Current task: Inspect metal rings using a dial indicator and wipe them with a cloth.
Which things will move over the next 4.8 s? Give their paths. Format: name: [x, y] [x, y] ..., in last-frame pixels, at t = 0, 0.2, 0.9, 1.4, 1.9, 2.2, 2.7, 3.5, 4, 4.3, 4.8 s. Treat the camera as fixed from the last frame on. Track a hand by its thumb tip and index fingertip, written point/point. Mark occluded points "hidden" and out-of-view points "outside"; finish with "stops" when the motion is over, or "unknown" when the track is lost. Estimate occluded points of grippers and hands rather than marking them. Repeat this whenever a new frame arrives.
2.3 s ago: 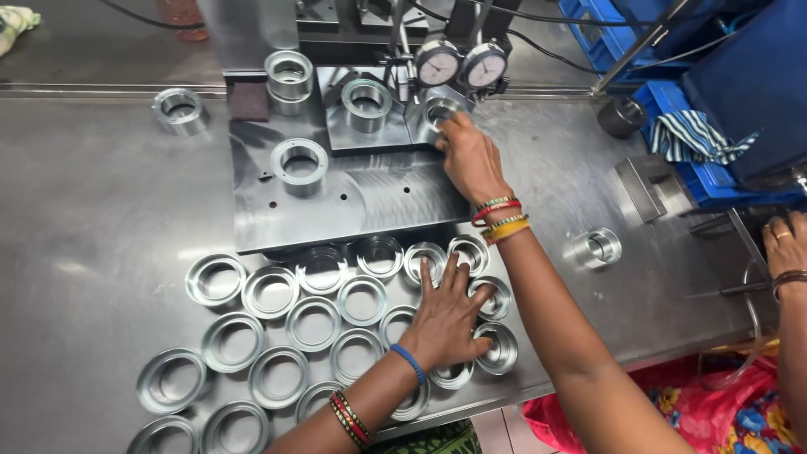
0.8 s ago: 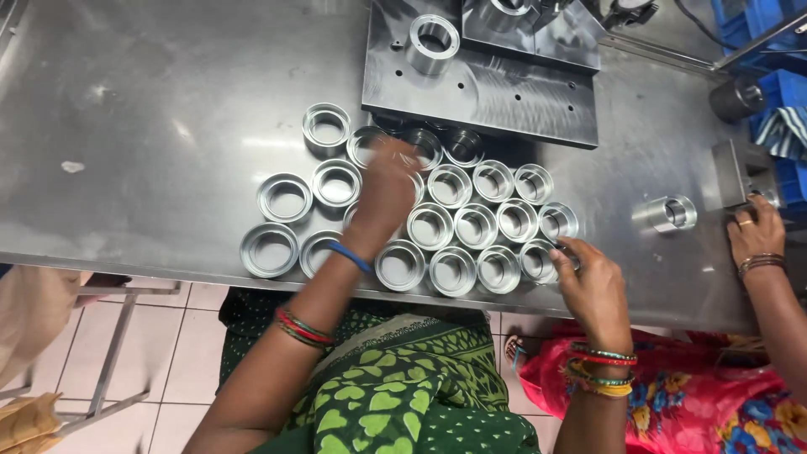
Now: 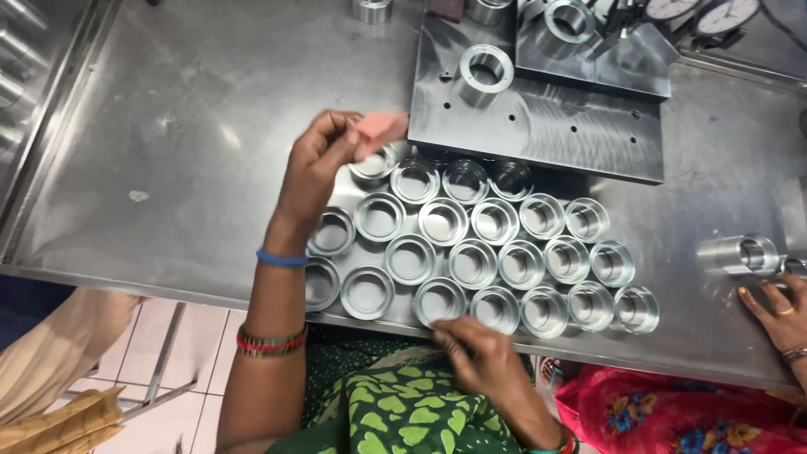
pink cloth: [380, 130] [312, 149] [337, 230] [366, 191] [316, 214] [339, 254] [339, 184] [396, 182] [308, 217] [325, 200] [357, 197]
steel ring: [330, 231] [330, 231] [330, 231] [271, 193] [310, 213] [308, 207] [292, 186] [221, 171] stops
steel ring: [317, 284] [317, 284] [317, 284] [317, 284] [317, 284] [317, 284] [317, 284] [306, 271] [310, 240] [320, 236] [320, 216]
left hand: [353, 132]/[361, 128] [262, 154]/[293, 137] [272, 192]/[274, 182] [276, 221]/[272, 201] [303, 247]/[305, 221] [305, 245]/[311, 226] [278, 219]/[245, 141] [305, 298]/[312, 278] [321, 247]/[320, 227] [332, 259]/[337, 239] [321, 254]/[319, 228]
right hand: [439, 340]/[432, 325] [431, 272]/[437, 236] [354, 252]/[354, 254] [358, 204]/[367, 181] [310, 220]/[297, 174] [312, 212]/[302, 186] [316, 211]/[330, 166] [377, 196]/[390, 164] [301, 238]/[291, 204] [341, 236]/[313, 194] [349, 227]/[337, 176]

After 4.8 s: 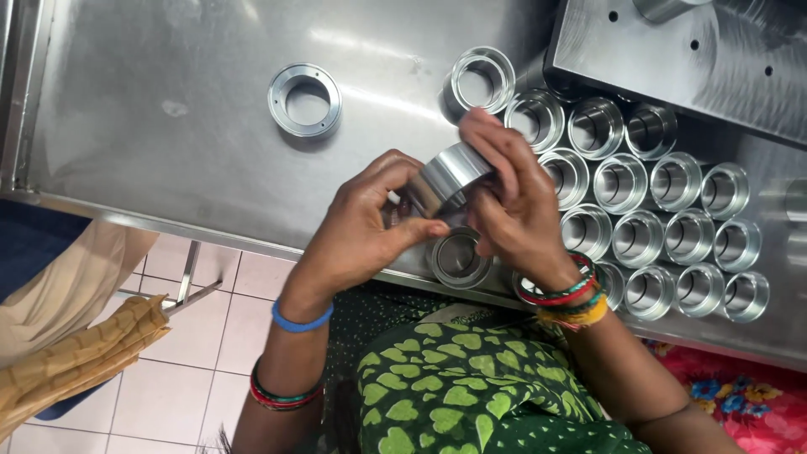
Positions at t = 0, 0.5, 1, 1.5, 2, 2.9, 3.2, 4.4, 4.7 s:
pink cloth: [494, 158] [520, 163] [583, 150] [509, 221] [522, 165] [596, 153] [493, 157] [537, 163] [592, 170]
steel ring: [448, 178] [375, 188] [337, 166] stops
steel ring: [487, 158] [487, 158] [488, 171] [494, 197] [477, 174] [381, 90] stops
steel ring: [482, 81] [482, 81] [482, 81] [482, 81] [482, 81] [484, 81] [453, 179] [456, 153] [392, 179]
left hand: [447, 226]/[441, 191] [358, 178]/[356, 144] [463, 205]/[482, 187] [490, 254]/[492, 220] [476, 224]/[471, 189] [469, 126]/[490, 95] [477, 183]/[474, 165] [435, 166]/[431, 113] [374, 156]/[397, 144]
right hand: [477, 193]/[472, 127] [497, 189]/[505, 137] [555, 163]/[568, 119] [488, 205]/[478, 153] [502, 196]/[497, 136] [571, 166]/[595, 122] [507, 170]/[512, 134] [504, 197]/[524, 133] [564, 179]/[581, 136]

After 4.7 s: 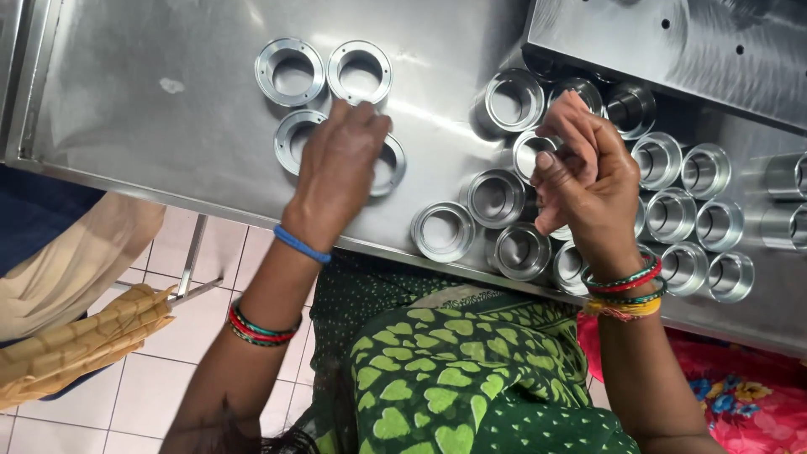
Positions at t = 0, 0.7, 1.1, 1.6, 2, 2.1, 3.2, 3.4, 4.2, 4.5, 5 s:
pink cloth: [567, 149] [519, 184] [495, 217] [518, 173] [535, 168] [543, 161] [538, 219] [528, 178] [580, 190] [638, 186] [552, 168]
steel ring: [444, 232] [434, 182] [482, 190] [491, 176] [477, 148] [466, 147] [422, 118] stops
steel ring: [496, 198] [496, 198] [496, 198] [496, 198] [496, 198] [496, 198] [521, 217] [517, 215] [449, 201] [394, 203] [394, 203]
steel ring: [538, 154] [538, 154] [538, 154] [538, 154] [538, 154] [538, 154] [538, 154] [538, 154] [538, 154] [538, 154] [520, 182]
left hand: [357, 139]/[379, 128] [426, 216]/[428, 206] [470, 236]/[471, 210] [487, 227]/[484, 200] [460, 166]/[460, 84] [451, 142]/[452, 87] [518, 257]/[520, 236] [521, 250]/[516, 231] [430, 191]/[452, 161] [454, 194]/[464, 191] [518, 205]/[510, 179]
right hand: [540, 158]/[556, 115] [500, 202]/[498, 159] [466, 192]/[463, 143] [497, 185]/[491, 136] [495, 192]/[520, 128] [507, 187]/[534, 125] [513, 224]/[506, 175] [511, 218]/[506, 172] [541, 207]/[561, 160] [603, 188]/[627, 152] [546, 202]/[541, 164]

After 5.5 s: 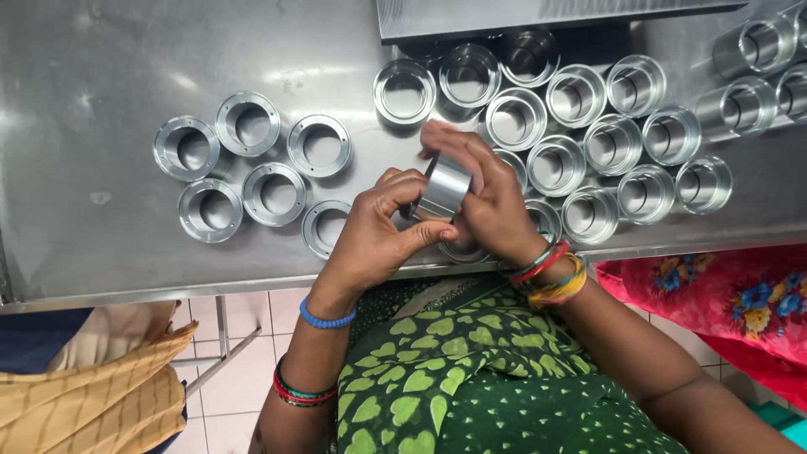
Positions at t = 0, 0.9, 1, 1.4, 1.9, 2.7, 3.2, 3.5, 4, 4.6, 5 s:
pink cloth: [456, 151] [542, 132] [541, 130] [456, 132] [492, 146] [566, 114] [562, 123] [481, 134] [489, 208] [538, 131] [638, 122]
steel ring: [443, 188] [377, 183] stops
steel ring: [405, 92] [405, 92] [405, 92] [434, 154] [472, 156] [395, 113] [366, 87] stops
steel ring: [469, 76] [469, 76] [469, 76] [469, 76] [469, 76] [469, 76] [471, 93] [453, 167] [472, 163] [456, 125] [400, 122]
left hand: [457, 235]/[449, 213] [386, 170]/[403, 155] [398, 153]/[423, 126] [457, 167]/[454, 140] [477, 212]/[474, 188] [374, 95]/[395, 66] [461, 133]/[486, 102] [471, 184]/[465, 165] [478, 212]/[477, 185] [424, 123]/[431, 73] [442, 149]/[466, 125]
right hand: [452, 188]/[424, 140] [513, 142]/[518, 94] [514, 140]/[519, 94] [468, 160]/[451, 111] [482, 164]/[457, 116] [538, 126]/[562, 67] [540, 135]/[552, 84] [482, 165]/[467, 116] [484, 172]/[460, 121] [511, 154]/[527, 94] [607, 130]/[632, 81]

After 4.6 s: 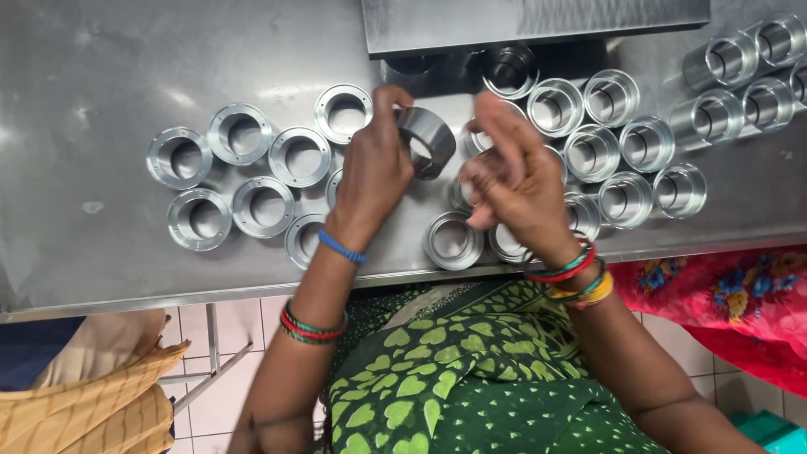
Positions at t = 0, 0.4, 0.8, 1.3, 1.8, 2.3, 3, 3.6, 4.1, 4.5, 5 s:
pink cloth: [499, 145] [594, 132] [512, 144] [447, 165] [501, 154] [533, 147] [515, 178] [446, 200] [474, 206] [496, 195] [381, 152]
steel ring: [347, 189] [347, 189] [347, 189] [347, 189] [347, 189] [347, 189] [347, 189] [347, 189] [347, 189] [347, 189] [316, 206]
steel ring: [425, 141] [370, 137] stops
steel ring: [475, 188] [475, 188] [450, 152] [439, 183] [444, 161] [436, 181] [413, 171] [413, 171] [413, 171] [413, 171] [385, 186]
steel ring: [453, 240] [453, 240] [453, 240] [453, 240] [453, 240] [453, 240] [434, 230] [437, 231] [411, 209] [404, 243] [366, 250]
left hand: [393, 141]/[397, 93] [412, 165]/[433, 141] [451, 187]/[455, 170] [465, 216]/[462, 195] [430, 203]/[426, 157] [421, 162]/[434, 146] [420, 258]/[427, 251] [458, 257]/[452, 234] [407, 239]/[395, 165] [382, 234]/[392, 204] [352, 240]/[369, 197]
right hand: [474, 168]/[486, 110] [566, 141]/[585, 94] [505, 168]/[491, 129] [467, 195]/[441, 144] [472, 188]/[464, 130] [503, 164]/[519, 113] [494, 187]/[502, 145] [460, 226]/[432, 177] [442, 236]/[448, 174] [465, 219]/[475, 169] [373, 169]/[359, 132]

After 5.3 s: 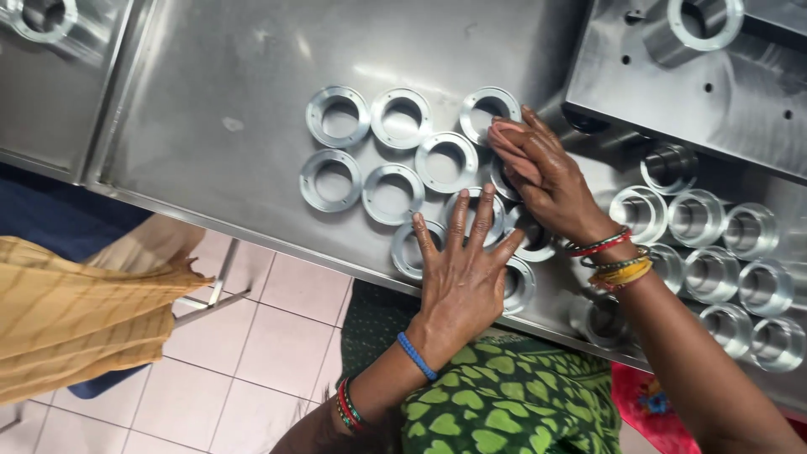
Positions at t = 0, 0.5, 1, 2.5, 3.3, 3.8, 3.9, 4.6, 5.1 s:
pink cloth: [514, 149] [415, 87] [323, 20] [674, 257] [707, 273] [700, 284] [693, 284] [646, 321] [667, 269]
steel ring: [338, 116] [305, 108] [196, 59] [428, 89] [428, 89] [428, 89] [428, 89] [428, 89] hidden
steel ring: [330, 180] [253, 179] [185, 189] [462, 213] stops
steel ring: [400, 119] [355, 65] [240, 12] [430, 35] [430, 35] [430, 35] [430, 35] [430, 35] hidden
steel ring: [393, 194] [319, 173] [221, 130] [479, 155] stops
steel ring: [446, 161] [368, 129] [262, 77] [498, 97] stops
steel ring: [420, 248] hidden hidden [471, 202] stops
steel ring: [474, 217] [383, 181] [294, 128] [500, 150] stops
steel ring: [489, 115] [416, 80] [299, 28] [503, 44] stops
steel ring: [511, 177] [421, 148] [323, 91] [518, 95] stops
steel ring: [532, 233] [441, 191] [355, 141] [493, 142] stops
steel ring: [508, 285] [400, 233] [319, 189] [461, 190] stops
steel ring: [603, 320] hidden hidden [661, 294] [681, 239] [527, 164] stops
steel ring: [580, 120] [580, 120] [580, 120] [580, 120] [580, 120] [580, 120] [584, 135] [618, 266] [604, 259]
left hand: [502, 270]/[520, 233] [401, 226]/[429, 193] [326, 187]/[340, 149] [665, 331]/[662, 302] [622, 238]/[645, 187] [548, 166]/[593, 143] [590, 166]/[642, 134] [654, 319]/[656, 290] [643, 313]/[633, 285]
right hand: [511, 171]/[494, 130] [418, 114]/[398, 67] [314, 44]/outside [659, 297]/[667, 250] [672, 280]/[704, 229] [672, 283]/[693, 244] [668, 284]/[687, 244] [643, 275]/[647, 228] [645, 278]/[653, 233]

